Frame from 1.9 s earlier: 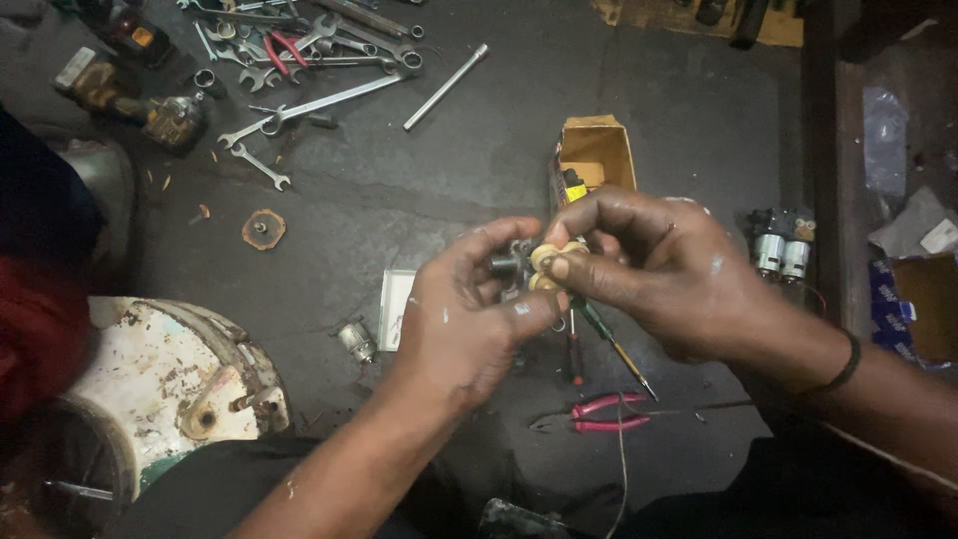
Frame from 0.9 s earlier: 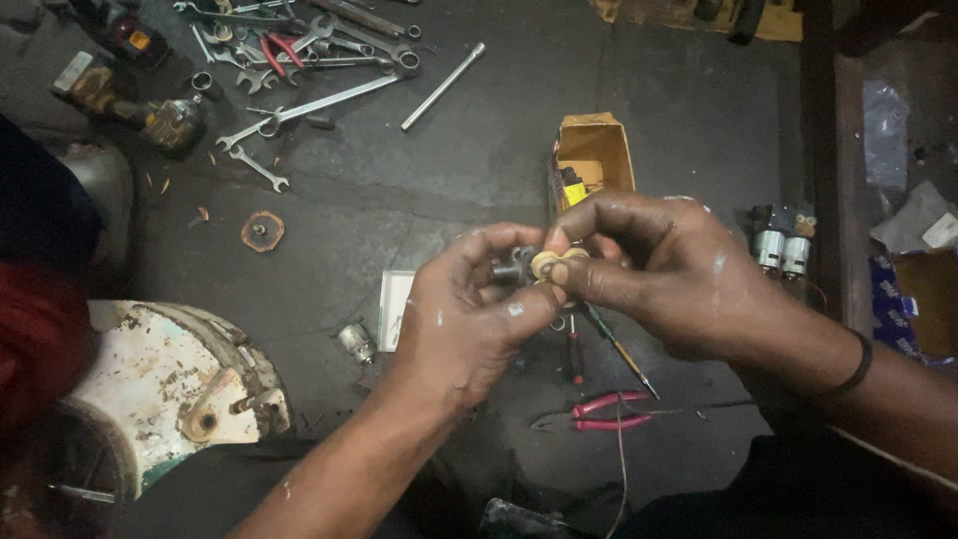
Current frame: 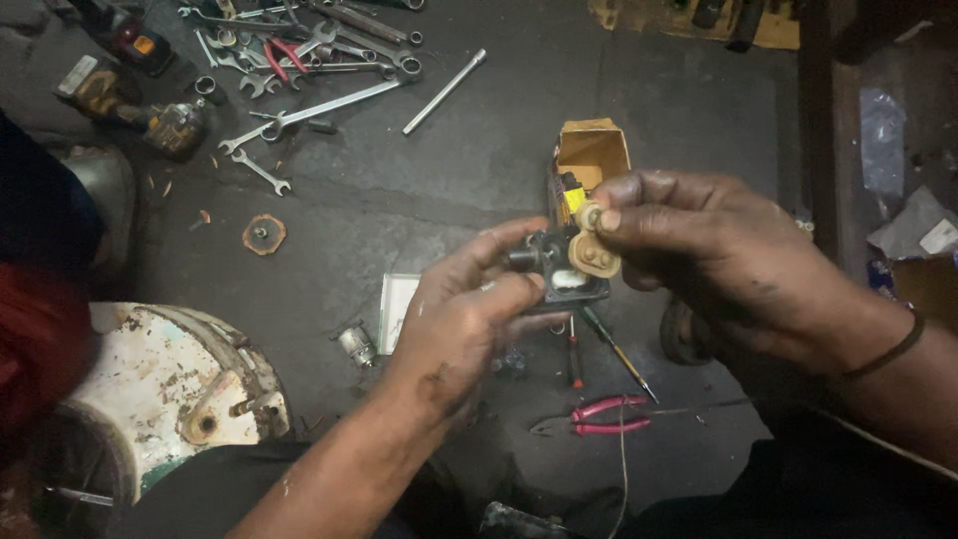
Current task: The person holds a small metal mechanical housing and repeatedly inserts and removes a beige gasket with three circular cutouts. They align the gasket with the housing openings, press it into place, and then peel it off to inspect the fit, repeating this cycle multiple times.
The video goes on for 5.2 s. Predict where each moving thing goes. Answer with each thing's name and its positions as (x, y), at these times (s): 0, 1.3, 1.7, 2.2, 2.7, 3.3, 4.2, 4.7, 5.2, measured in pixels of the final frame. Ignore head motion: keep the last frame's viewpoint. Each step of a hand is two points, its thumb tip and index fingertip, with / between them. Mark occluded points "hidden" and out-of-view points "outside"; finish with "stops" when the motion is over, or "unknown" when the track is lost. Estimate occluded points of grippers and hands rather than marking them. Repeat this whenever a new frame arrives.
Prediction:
black pump housing: (551, 269) (533, 254) (549, 273) (546, 256) (544, 258) (530, 255) (516, 246) stops
beige three-lobed gasket: (594, 244) (584, 264) (623, 233) (616, 242) (588, 256) (575, 256) (549, 259) stops
small white valve insert: (593, 219) (578, 237) (622, 202) (614, 214) (585, 235) (570, 241) hidden hidden hidden
left hand: (537, 277)/(548, 226) (543, 260)/(525, 239) (538, 262)/(542, 258) (546, 265)/(531, 235) (594, 321)/(548, 213) (587, 303)/(536, 201) (559, 290)/(525, 204) stops
right hand: (609, 221)/(600, 226) (601, 234)/(582, 246) (645, 204)/(622, 211) (639, 210)/(619, 215) (605, 239)/(593, 231) (587, 257)/(580, 241) (556, 269)/(551, 245) (554, 276)/(553, 255) (558, 278)/(554, 258)

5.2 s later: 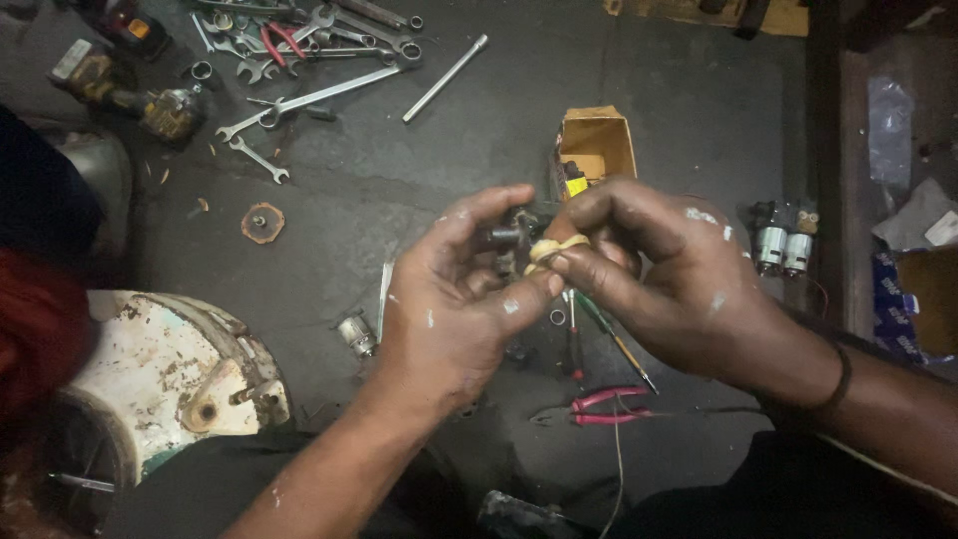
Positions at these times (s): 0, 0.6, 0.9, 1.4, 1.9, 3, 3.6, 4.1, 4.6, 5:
black pump housing: (518, 240) (523, 240) (525, 238) (528, 237) (532, 238) (528, 239) (526, 238) (522, 235) (490, 222) (491, 234)
beige three-lobed gasket: (551, 253) (562, 245) (569, 252) (572, 249) (578, 249) (573, 239) (570, 239) (551, 237) (508, 230) (512, 243)
small white valve insert: hidden hidden (552, 242) (556, 251) (560, 260) hidden hidden (570, 242) (612, 213) hidden
left hand: (557, 283)/(531, 196) (560, 281)/(530, 199) (564, 272)/(536, 189) (560, 277)/(538, 195) (570, 280)/(546, 200) (557, 273)/(534, 200) (562, 273)/(530, 196) (564, 267)/(527, 193) (503, 262)/(461, 187) (507, 282)/(462, 199)
right hand: (559, 268)/(555, 248) (568, 265)/(562, 244) (596, 268)/(573, 234) (587, 283)/(575, 249) (586, 284)/(576, 252) (562, 267)/(563, 235) (573, 270)/(568, 210) (580, 262)/(570, 243) (610, 215)/(601, 238) (542, 324)/(554, 325)

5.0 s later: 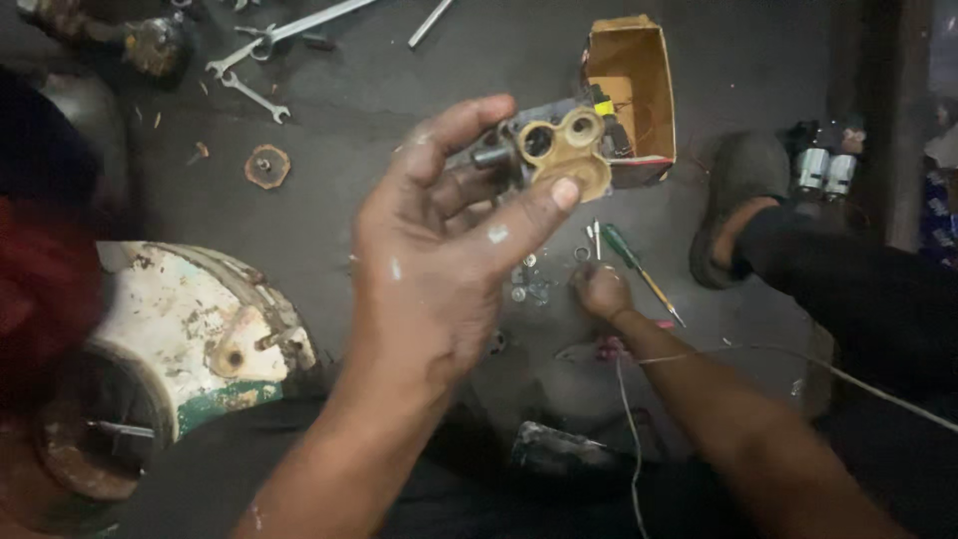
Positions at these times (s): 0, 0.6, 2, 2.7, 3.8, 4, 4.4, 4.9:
black pump housing: (542, 144) (564, 129) (591, 139) (584, 115) (609, 156) (609, 171) (608, 168) (613, 176)
beige three-lobed gasket: (566, 153) (578, 145) (601, 146) (542, 104) (583, 106) (584, 115) (588, 113) (596, 123)
left hand: (564, 195)/(504, 108) (574, 175)/(523, 91) (591, 181)/(535, 90) (522, 121)/(548, 112) (636, 221)/(586, 75) (625, 236)/(586, 94) (624, 237)/(573, 90) (630, 245)/(583, 97)
right hand: (562, 265)/(573, 265) (568, 222)/(573, 219) (673, 134)/(607, 128) (681, 101)/(602, 107) (626, 215)/(615, 95) (626, 227)/(611, 90) (620, 215)/(609, 81) (631, 221)/(610, 97)

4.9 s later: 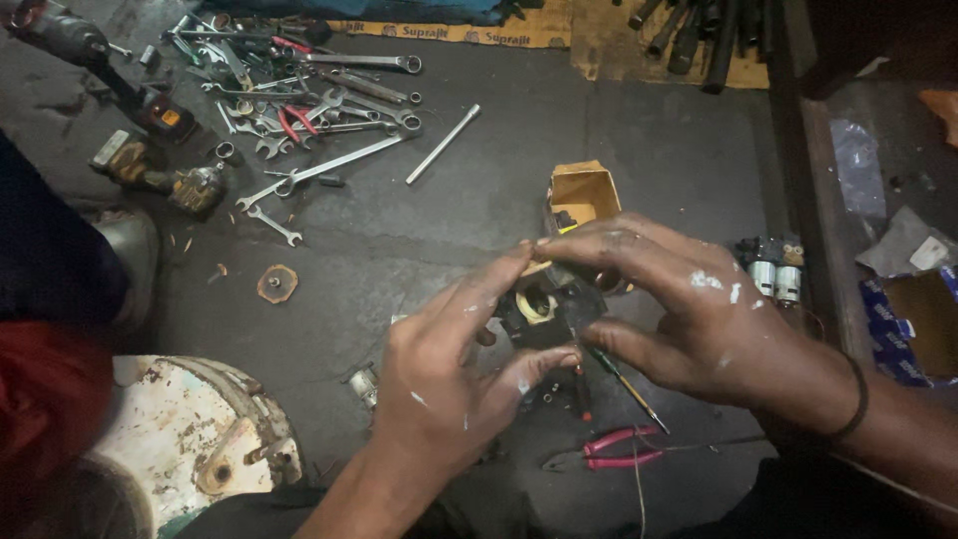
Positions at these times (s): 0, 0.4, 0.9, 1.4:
black pump housing: (551, 307) (554, 307) (559, 315) (510, 276)
beige three-lobed gasket: (534, 266) (536, 270) (534, 292) (527, 297)
left hand: (570, 365)/(518, 251) (575, 359)/(532, 240) (510, 303)/(555, 316) (529, 315)/(491, 261)
right hand: (576, 341)/(543, 248) (583, 339)/(548, 261) (584, 322)/(565, 273) (579, 333)/(559, 256)

